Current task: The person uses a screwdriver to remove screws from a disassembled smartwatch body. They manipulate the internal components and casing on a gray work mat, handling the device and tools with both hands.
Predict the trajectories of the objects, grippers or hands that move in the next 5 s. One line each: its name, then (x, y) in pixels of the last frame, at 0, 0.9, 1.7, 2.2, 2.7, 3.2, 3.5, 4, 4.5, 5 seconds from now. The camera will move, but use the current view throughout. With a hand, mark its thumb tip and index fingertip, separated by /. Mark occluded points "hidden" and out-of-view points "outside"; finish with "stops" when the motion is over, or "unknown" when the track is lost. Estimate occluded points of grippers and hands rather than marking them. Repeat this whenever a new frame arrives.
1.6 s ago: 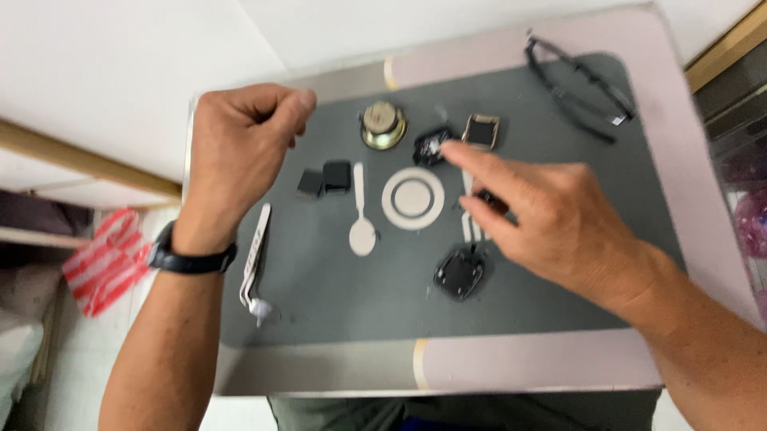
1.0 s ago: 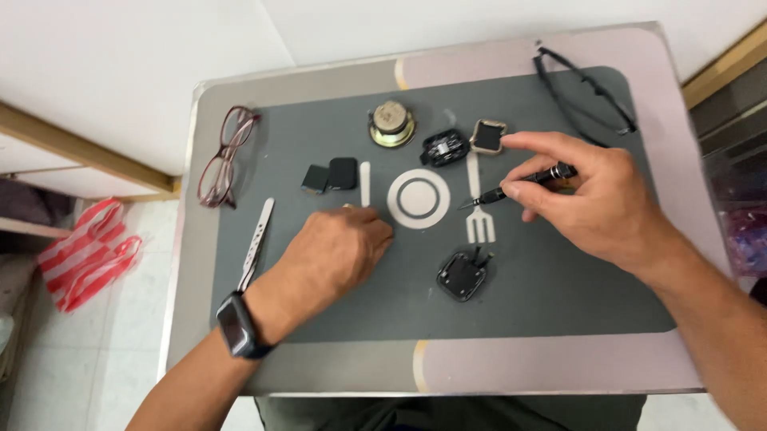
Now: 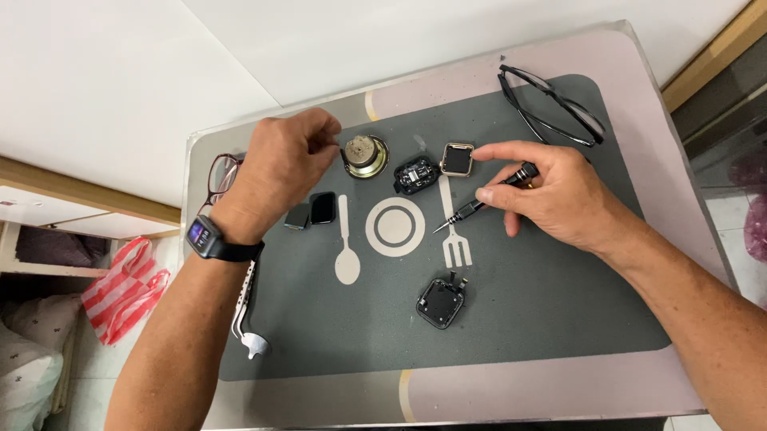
black precision screwdriver: (487, 198) (498, 184) (410, 278) (424, 273) (425, 268) (422, 275) (421, 277) hidden hidden hidden
black smartwatch body with flex cables: (440, 303) (440, 303) (414, 273) (419, 276) (418, 277) (418, 278) (417, 277) (410, 284) hidden hidden
left hand: (332, 146)/(335, 140) (386, 316)/(385, 255) (419, 297)/(407, 251) (416, 300)/(406, 255) (417, 310)/(405, 258) (417, 308)/(404, 256) (416, 307)/(403, 258) (416, 302)/(393, 263) (408, 283)/(385, 259) (408, 284)/(386, 251)
right hand: (490, 198)/(480, 154) (494, 171)/(493, 127) (380, 254)/(365, 242) (405, 250)/(384, 245) (401, 244)/(385, 232) (406, 249)/(378, 244) (401, 252)/(377, 247) (391, 269)/(341, 261) (346, 290)/(355, 273) (362, 279)/(338, 282)

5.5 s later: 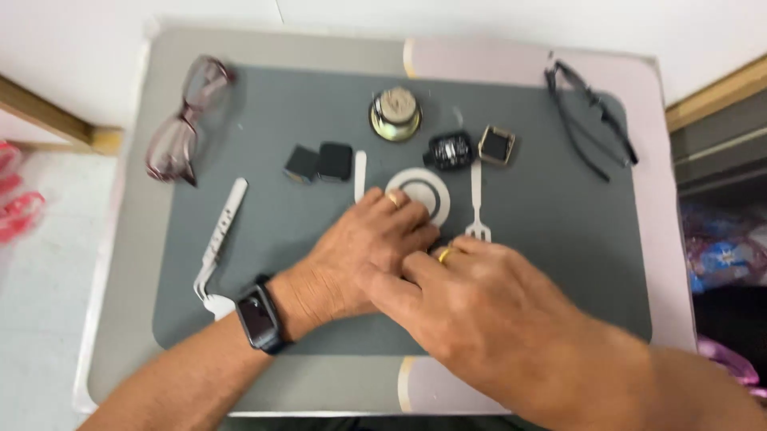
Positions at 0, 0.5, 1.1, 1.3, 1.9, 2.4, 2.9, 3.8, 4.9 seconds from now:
black smartwatch body with flex cables: hidden hidden hidden hidden (409, 272) (412, 269) (415, 266) (434, 258) (427, 242)
left hand: (432, 261)/(416, 250) (433, 276)/(412, 249) (431, 262)/(424, 248) (440, 270)/(429, 245) (419, 260)/(418, 240) (419, 264)/(411, 242) (429, 266)/(409, 246) (449, 280)/(440, 222) (438, 259)/(414, 218)
right hand: (438, 285)/(385, 282) (443, 261)/(409, 268) (441, 282)/(400, 254) (432, 284)/(398, 268) (437, 252)/(397, 245) (416, 262)/(411, 266) (437, 258)/(387, 233) (449, 264)/(434, 242) (488, 235)/(442, 228)

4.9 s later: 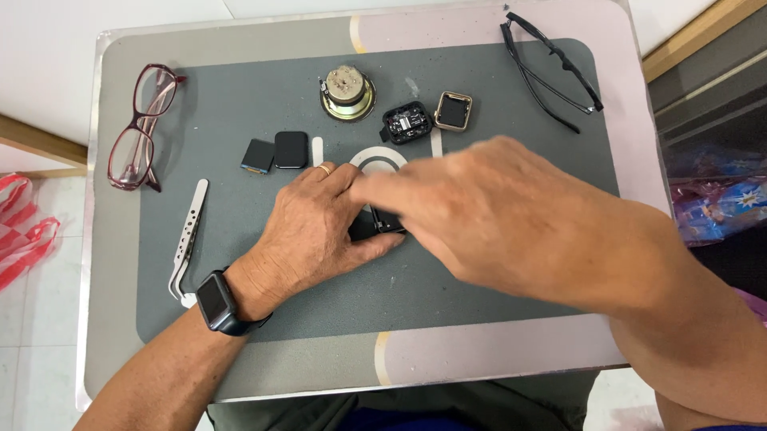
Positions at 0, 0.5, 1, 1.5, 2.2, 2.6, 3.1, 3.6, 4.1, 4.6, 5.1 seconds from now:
black precision screwdriver: hidden hidden hidden (418, 209) (419, 215) (428, 217) (429, 204) (391, 225) (431, 204) (396, 223) (444, 208)
right hand: (421, 205)/(375, 204) (404, 216)/(409, 221) (385, 197)/(390, 196) (398, 205)/(346, 166) (396, 202)/(379, 184) (388, 207)/(384, 187) (404, 193)/(382, 160) (400, 218)/(356, 201) (417, 188)/(386, 169) (407, 218)/(358, 193) (411, 195)/(400, 177)

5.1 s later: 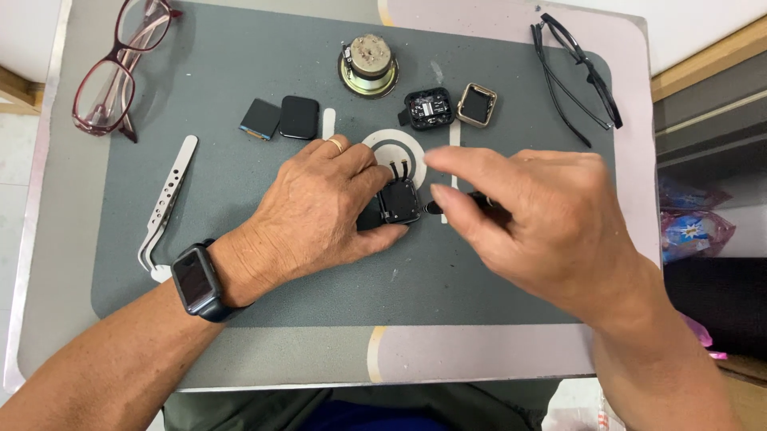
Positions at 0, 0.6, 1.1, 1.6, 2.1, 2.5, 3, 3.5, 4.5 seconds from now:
black precision screwdriver: (477, 202) hidden hidden (476, 199) (452, 215) (452, 212) (455, 206) (453, 211) (451, 213)
black smartwatch body with flex cables: (400, 201) (383, 208) (378, 214) (399, 203) stops
left hand: (402, 227)/(379, 185) (401, 218)/(381, 184) (397, 219)/(393, 175) (399, 228)/(383, 170) (396, 219)/(389, 171) (396, 225)/(385, 175) stops
right hand: (441, 184)/(435, 163) (457, 183)/(409, 186) (468, 207)/(406, 188) (451, 190)/(434, 153) (444, 225)/(413, 178) (429, 213)/(410, 178) (444, 214)/(416, 162) (432, 214)/(413, 180) (432, 219)/(414, 179)

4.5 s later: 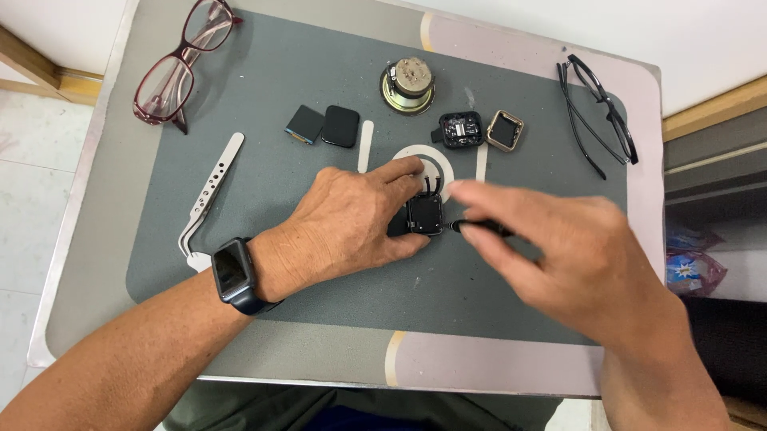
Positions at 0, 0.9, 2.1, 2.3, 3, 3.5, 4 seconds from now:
black precision screwdriver: (489, 227) (483, 229) (498, 223) (499, 223) (502, 221) (503, 219) (480, 229)
right hand: (468, 232)/(459, 193) (481, 229)/(450, 194) (453, 212)/(466, 174) (461, 214)/(453, 191) (463, 228)/(438, 201) (478, 210)/(469, 171) (466, 224)/(447, 200)

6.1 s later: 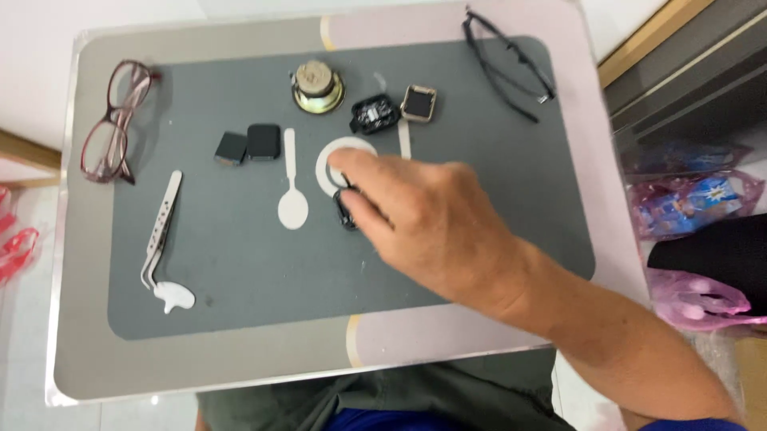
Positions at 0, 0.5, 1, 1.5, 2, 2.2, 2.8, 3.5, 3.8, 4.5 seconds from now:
black precision screwdriver: hidden hidden (371, 205) (368, 205) (368, 206) (363, 210) (355, 191) (342, 200) (324, 204) (374, 198)
right hand: (357, 189)/(342, 173) (358, 190)/(358, 180) (375, 201)/(327, 164) (353, 197)/(324, 179) (360, 198)/(306, 171) (349, 200)/(304, 172) (336, 192)/(340, 189) (342, 193)/(298, 171) (337, 196)/(293, 172) (363, 191)/(346, 155)

